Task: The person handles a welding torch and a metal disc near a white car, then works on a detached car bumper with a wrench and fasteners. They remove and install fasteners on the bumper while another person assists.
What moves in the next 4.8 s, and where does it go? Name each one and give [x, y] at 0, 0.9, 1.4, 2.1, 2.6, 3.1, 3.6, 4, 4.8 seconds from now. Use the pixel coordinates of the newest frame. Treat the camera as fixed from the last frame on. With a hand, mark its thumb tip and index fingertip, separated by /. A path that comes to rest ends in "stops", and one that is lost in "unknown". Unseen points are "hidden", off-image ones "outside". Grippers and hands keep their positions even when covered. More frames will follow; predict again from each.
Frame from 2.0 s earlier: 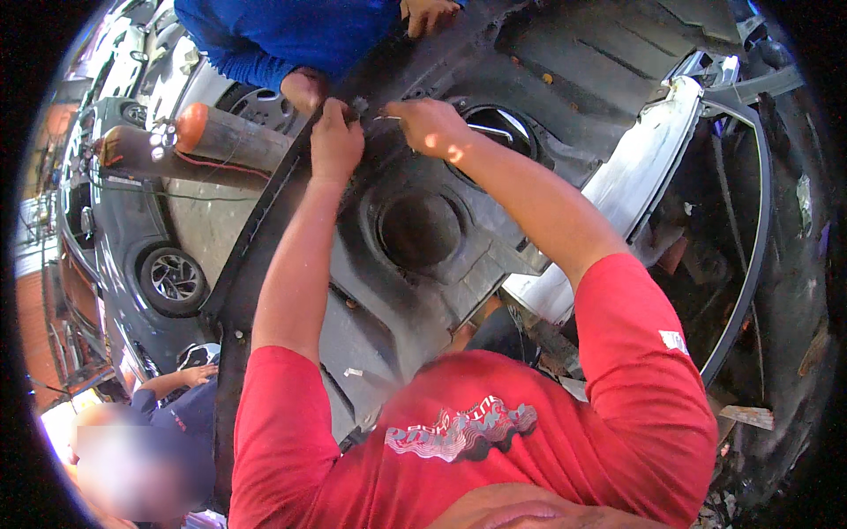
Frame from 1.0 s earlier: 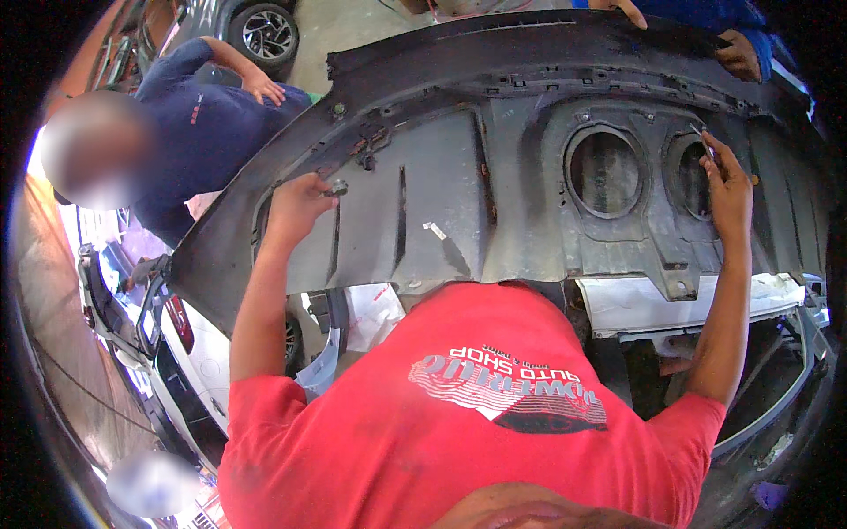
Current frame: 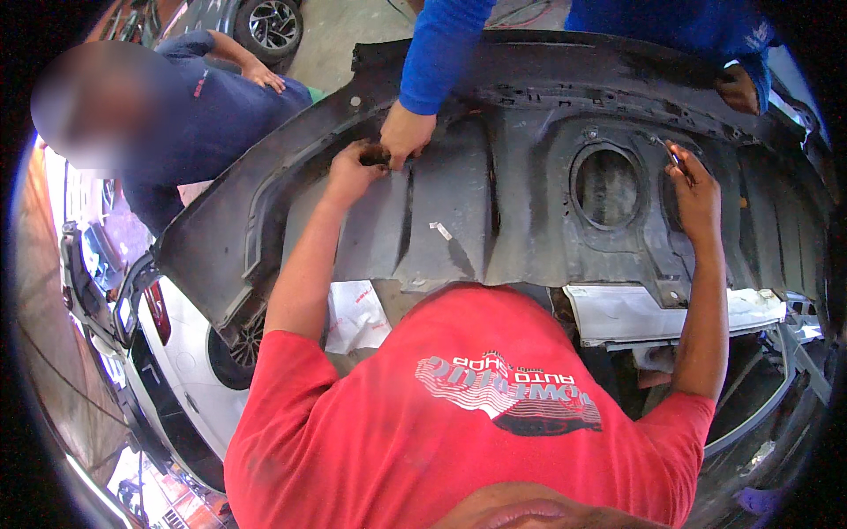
metal forked pry tool with bent end: [675, 160] [692, 157] [680, 162] [661, 131] [661, 125] [605, 140] [498, 138] [488, 135] [563, 155]
small black parking sensor: [373, 156] [363, 167] [362, 164] [347, 107] [348, 104] [346, 178] hidden hidden [360, 170]
small black parking sensor: hidden hidden hidden [647, 121] [597, 124] [537, 131] [470, 144] [454, 162] [454, 162]
left hand: [384, 171]/[378, 152] [359, 179]/[369, 154] [366, 172]/[365, 151] [352, 110]/[348, 102] [343, 112]/[343, 107] [365, 181]/[361, 176] [364, 181]/[364, 162] [363, 175]/[367, 156] [362, 178]/[368, 157]
right hand: [673, 168]/[672, 146] [683, 162]/[687, 141] [650, 139]/[649, 127] [646, 132]/[652, 115] [652, 129]/[658, 111] [582, 139]/[586, 128] [469, 156]/[481, 144] [467, 155]/[465, 148] [520, 147]/[523, 116]

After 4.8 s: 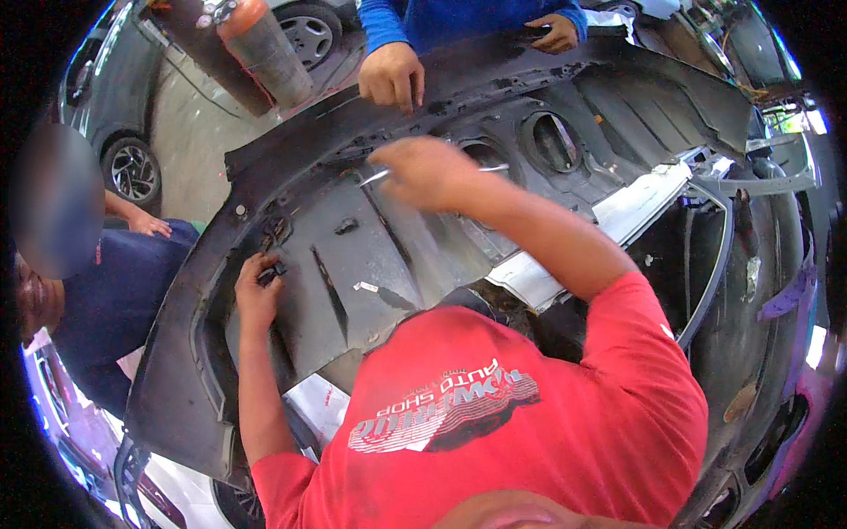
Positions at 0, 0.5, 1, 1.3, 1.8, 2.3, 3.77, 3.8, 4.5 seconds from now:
metal forked pry tool with bent end: [430, 171] [473, 138] [430, 196] [431, 201] [374, 208] [361, 233] [380, 259] [380, 259] hidden
small black parking sensor: [270, 274] [280, 280] [287, 287] [287, 288] [295, 283] [310, 281] [336, 261] [336, 261] [341, 242]
small black parking sensor: [347, 226] [347, 226] [347, 226] [347, 226] [347, 223] [338, 256] [351, 265] [351, 265] [357, 246]
left hand: [275, 280]/[272, 259] [288, 287]/[276, 266] [296, 297]/[280, 275] [299, 300]/[280, 275] [307, 296]/[290, 270] [319, 298]/[305, 270] [333, 267]/[339, 266] [333, 267]/[340, 265] [336, 246]/[345, 245]
right hand: [394, 183]/[383, 157] [459, 151]/[453, 125] [421, 209]/[407, 185] [420, 214]/[408, 190] [362, 223]/[365, 204] [356, 261]/[338, 242] [355, 281]/[345, 256] [355, 281]/[345, 256] [362, 263]/[353, 240]

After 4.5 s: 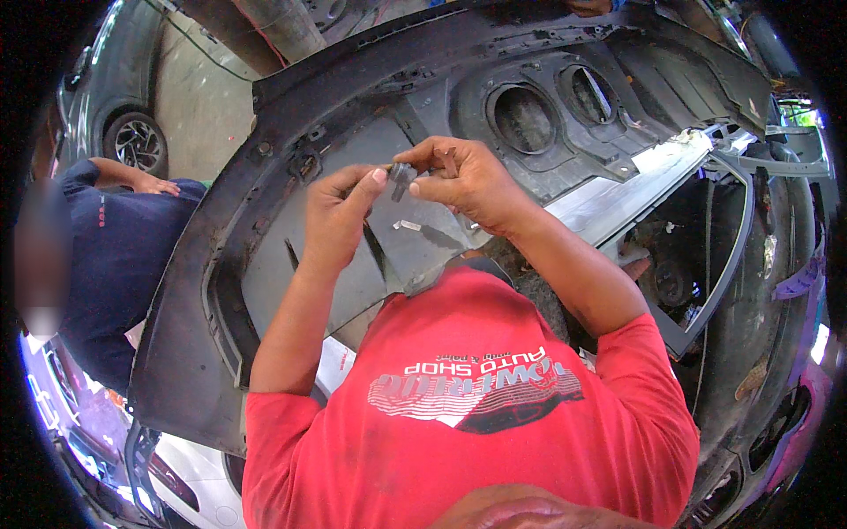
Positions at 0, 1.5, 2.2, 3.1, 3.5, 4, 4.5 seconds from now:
metal forked pry tool with bent end: hidden [659, 68] [640, 52] [643, 50] [636, 46] [652, 27] [662, 33]
small black parking sensor: [385, 172] [334, 173] [366, 92] [364, 56] [361, 62] [365, 61] [369, 56]
small black parking sensor: [401, 179] [398, 124] stops
left hand: [381, 174]/[389, 176] [358, 173]/[347, 162] [382, 93]/[377, 88] [380, 52]/[367, 28] [378, 56]/[362, 36] [383, 57]/[364, 35] [387, 53]/[370, 29]
right hand: [412, 191]/[400, 168] [657, 37]/[656, 41] [653, 31]/[649, 28] [646, 18]/[650, 24] [641, 10]/[648, 18] [642, 20]/[654, 24] [645, 26]/[661, 31]

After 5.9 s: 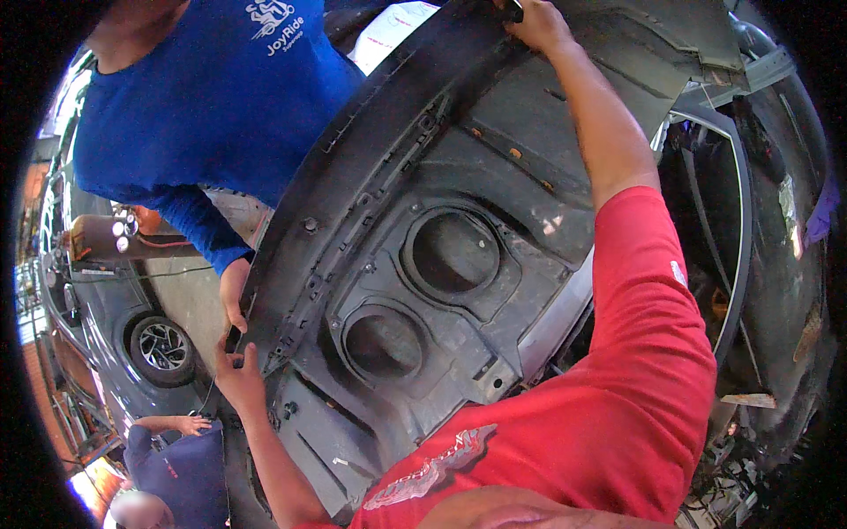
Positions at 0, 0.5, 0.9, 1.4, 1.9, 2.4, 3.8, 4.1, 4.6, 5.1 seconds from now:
metal forked pry tool with bent end: [527, 13] [529, 18] [572, 55] [548, 35] [554, 39] [533, 12] hidden hidden [463, 340] [416, 336]
small black parking sensor: [238, 361] [238, 362] [238, 361] [237, 362] [238, 360] [240, 360] [294, 463] [308, 459] [248, 357] [214, 289]
small black parking sensor: [512, 11] [512, 11] [512, 11] [512, 11] [512, 11] [509, 14] [279, 524] outside [232, 448] hidden
left hand: [249, 347]/[223, 334] [249, 348]/[224, 336] [249, 348]/[224, 335] [249, 348]/[222, 334] [249, 347]/[222, 333] [252, 346]/[225, 332] [296, 467]/[296, 452] [292, 452]/[293, 440] [221, 340]/[229, 332] [214, 282]/[207, 274]
right hand: [507, 22]/[521, 12] [510, 15]/[521, 11] [532, 14]/[538, 21] [523, 24]/[527, 28] [519, 24]/[529, 23] [508, 18]/[533, 8] [306, 469]/[292, 447] [305, 473]/[284, 440] [382, 294]/[406, 292] [357, 298]/[365, 300]

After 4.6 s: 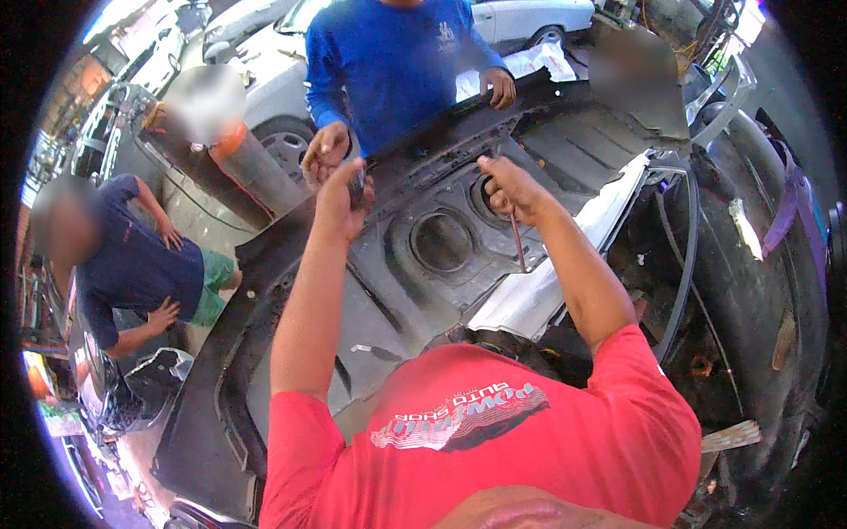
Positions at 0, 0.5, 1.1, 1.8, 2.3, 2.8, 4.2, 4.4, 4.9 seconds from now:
metal forked pry tool with bent end: [512, 212] [476, 219] [471, 266] [315, 263] [309, 252] [308, 251] [311, 261] [312, 261] [309, 251]
small black parking sensor: [356, 188] [339, 152] hidden hidden hidden hidden hidden hidden hidden
left hand: [352, 160]/[355, 164] [346, 145]/[339, 143] [251, 214]/[212, 206] [259, 268]/[265, 283] [262, 263]/[264, 258] [263, 266]/[266, 263] [260, 261]/[269, 270] stops
right hand: [480, 160]/[485, 175] [451, 178]/[450, 189] [434, 218]/[423, 238] [305, 266]/[307, 264] [290, 266]/[298, 257] [286, 270]/[296, 258] [280, 286]/[293, 275] stops

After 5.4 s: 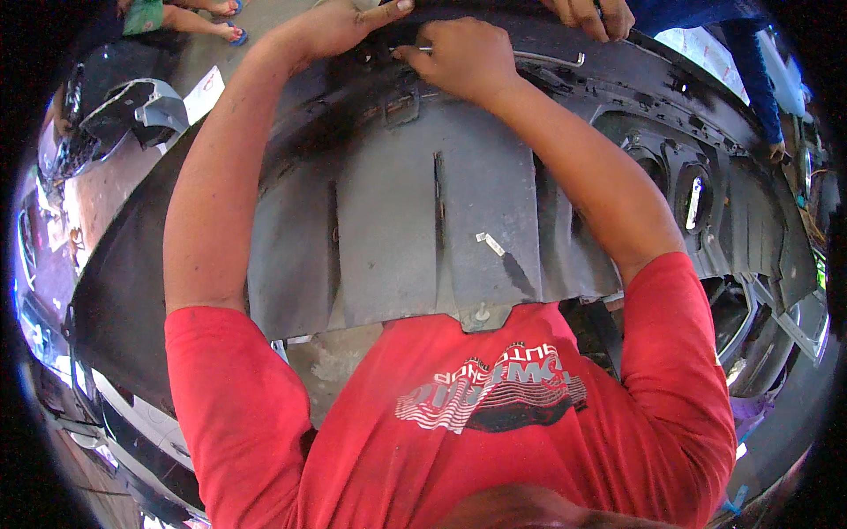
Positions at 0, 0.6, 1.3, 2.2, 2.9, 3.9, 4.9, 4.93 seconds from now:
left hand: [409, 4]/[375, 34] [395, 14]/[379, 24] [383, 19]/[359, 34] [388, 18]/[360, 45] [388, 27]/[365, 44] [393, 22]/[358, 43] [401, 19]/[380, 28] [398, 18]/[377, 28]
right hand: [402, 56]/[430, 49] [409, 53]/[434, 47] [407, 36]/[433, 33] [404, 41]/[427, 42] [409, 41]/[433, 45] [404, 43]/[437, 46] [383, 52]/[410, 71] [386, 48]/[412, 67]

